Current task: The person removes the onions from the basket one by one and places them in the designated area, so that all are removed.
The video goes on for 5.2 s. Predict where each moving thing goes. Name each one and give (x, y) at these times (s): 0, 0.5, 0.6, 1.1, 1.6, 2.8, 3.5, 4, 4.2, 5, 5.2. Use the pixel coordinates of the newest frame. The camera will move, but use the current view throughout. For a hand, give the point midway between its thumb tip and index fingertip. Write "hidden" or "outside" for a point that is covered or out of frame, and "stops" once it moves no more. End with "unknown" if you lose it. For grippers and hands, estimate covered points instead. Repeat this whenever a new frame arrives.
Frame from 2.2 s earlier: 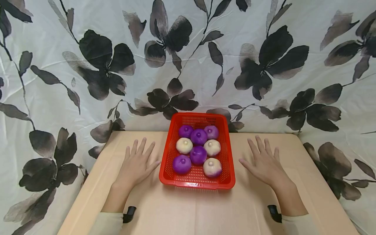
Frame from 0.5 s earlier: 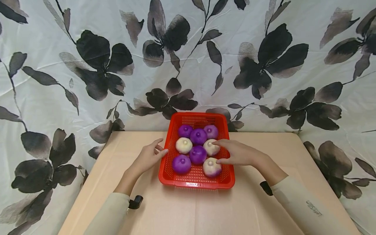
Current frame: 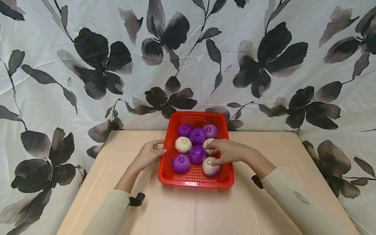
white and purple onion: (211, 166) (210, 167) (210, 167) (211, 170) (210, 173) (215, 161) (233, 137) (241, 129) (240, 129) (237, 135) (236, 136)
right hand: (208, 159) (206, 165) (206, 167) (207, 169) (205, 176) (210, 160) (231, 134) (241, 124) (241, 124) (236, 131) (238, 131)

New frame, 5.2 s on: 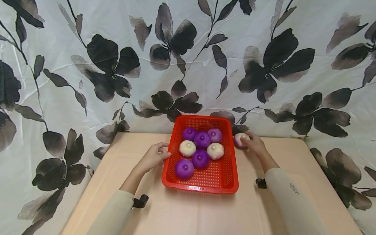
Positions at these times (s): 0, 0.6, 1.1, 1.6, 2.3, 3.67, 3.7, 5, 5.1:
right hand: (243, 135) (243, 135) (242, 136) (242, 136) (239, 129) (209, 147) (209, 148) (211, 154) (211, 154)

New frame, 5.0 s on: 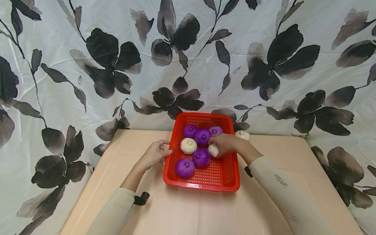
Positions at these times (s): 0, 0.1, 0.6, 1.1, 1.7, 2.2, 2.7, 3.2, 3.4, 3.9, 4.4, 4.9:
white and purple onion: (216, 149) (216, 149) (218, 144) (229, 134) (256, 126) (264, 133) (261, 138) stops
right hand: (212, 152) (213, 152) (214, 146) (226, 136) (253, 125) (263, 130) (262, 136) (260, 137) (260, 137) (260, 137) (260, 136) (264, 129)

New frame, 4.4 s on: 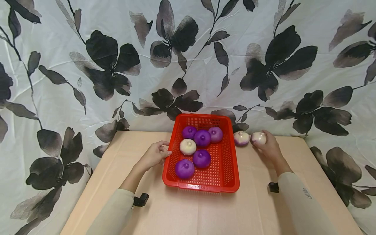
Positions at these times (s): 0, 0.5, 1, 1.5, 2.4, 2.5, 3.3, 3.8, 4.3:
purple onion: (202, 159) (202, 159) (202, 159) (202, 159) (202, 159) (202, 159) (202, 159) (208, 152) (221, 141)
right hand: (259, 137) (263, 129) (246, 126) (224, 131) (202, 155) (202, 156) (199, 160) (205, 152) (221, 142)

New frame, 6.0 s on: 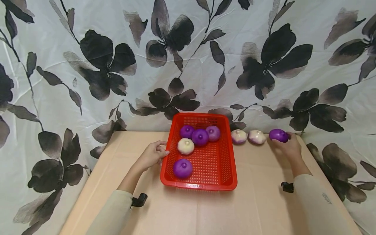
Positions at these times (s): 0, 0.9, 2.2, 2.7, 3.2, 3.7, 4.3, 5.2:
right hand: (282, 136) (281, 137) (284, 131) (261, 126) (230, 130) (200, 140) (184, 158) (180, 170)

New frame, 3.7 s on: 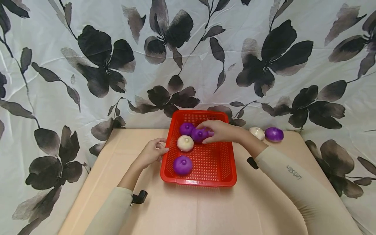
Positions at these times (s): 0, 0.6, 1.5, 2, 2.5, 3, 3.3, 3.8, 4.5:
purple onion: (183, 166) (183, 166) (182, 169) (183, 169) (191, 162) (200, 150) (211, 135) (232, 128) (250, 139)
right hand: (199, 137) (183, 156) (180, 167) (181, 169) (189, 162) (199, 151) (210, 136) (233, 128) (251, 138)

